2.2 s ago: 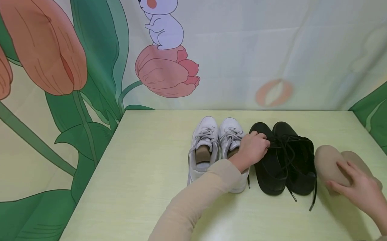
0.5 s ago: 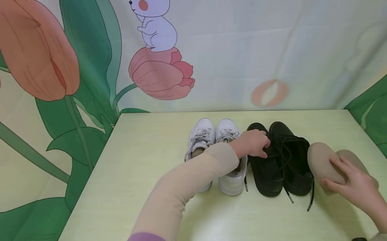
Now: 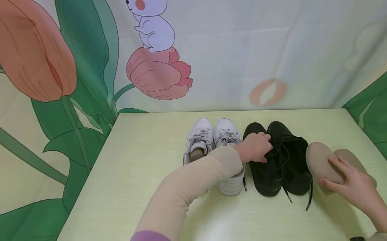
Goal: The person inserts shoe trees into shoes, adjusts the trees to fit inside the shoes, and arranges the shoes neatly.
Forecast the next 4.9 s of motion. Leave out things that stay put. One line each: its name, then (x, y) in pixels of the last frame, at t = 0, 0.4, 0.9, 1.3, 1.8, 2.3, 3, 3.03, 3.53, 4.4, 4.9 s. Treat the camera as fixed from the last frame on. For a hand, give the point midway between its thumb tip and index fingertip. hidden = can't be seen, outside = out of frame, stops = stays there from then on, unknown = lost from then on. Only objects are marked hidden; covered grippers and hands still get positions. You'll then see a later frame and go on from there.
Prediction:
beige shoe tree: (324, 166) (324, 166) (324, 166) (324, 166) (322, 165) (321, 164) (314, 163) (313, 163) (301, 166) (283, 171) (276, 170)
left hand: (254, 153) (253, 153) (252, 149) (250, 145) (249, 141) stops
right hand: (305, 161) (304, 161) (304, 161) (304, 161) (303, 160) (302, 159) (295, 158) (294, 158) (285, 160) (268, 164) (262, 162)

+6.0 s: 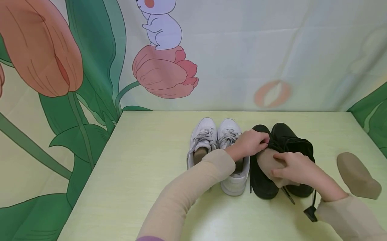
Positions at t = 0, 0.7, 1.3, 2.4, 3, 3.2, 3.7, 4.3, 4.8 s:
beige shoe tree: (275, 167) (274, 167) (276, 168) (273, 164) (270, 164) stops

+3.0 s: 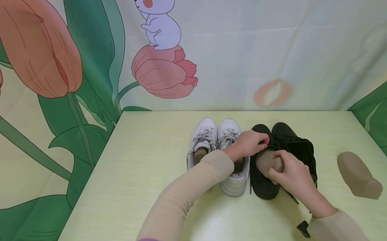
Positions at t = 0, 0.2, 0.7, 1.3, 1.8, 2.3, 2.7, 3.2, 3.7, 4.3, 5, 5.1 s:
right hand: (260, 156) (258, 156) (252, 154) (256, 154) (256, 152) (256, 151) (255, 151) (260, 153) (264, 160) (270, 174) (266, 158) (264, 157)

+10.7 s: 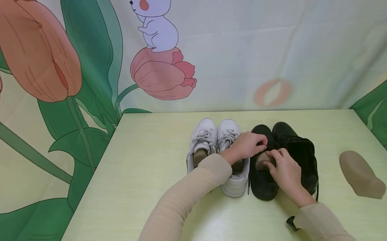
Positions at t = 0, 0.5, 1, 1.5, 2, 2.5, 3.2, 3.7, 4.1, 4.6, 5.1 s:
left hand: (253, 144) (253, 144) (253, 145) (252, 145) (252, 146) (252, 147) (255, 144) (257, 144) (260, 143) (264, 144) (268, 143)
right hand: (253, 154) (254, 154) (255, 153) (256, 154) (257, 157) (260, 157) (269, 155) (275, 154) (284, 151) (298, 145) (315, 144)

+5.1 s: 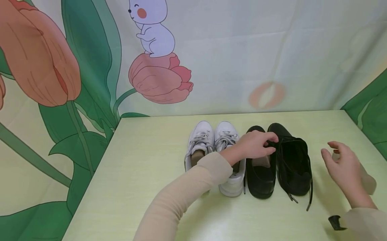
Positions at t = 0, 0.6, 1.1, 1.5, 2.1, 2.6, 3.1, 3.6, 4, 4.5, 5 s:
left hand: (263, 142) (267, 140) (270, 138) (273, 134) (276, 129) (277, 134) (275, 139) stops
right hand: (307, 143) (321, 146) (327, 150) (330, 155) (329, 161) (330, 165) stops

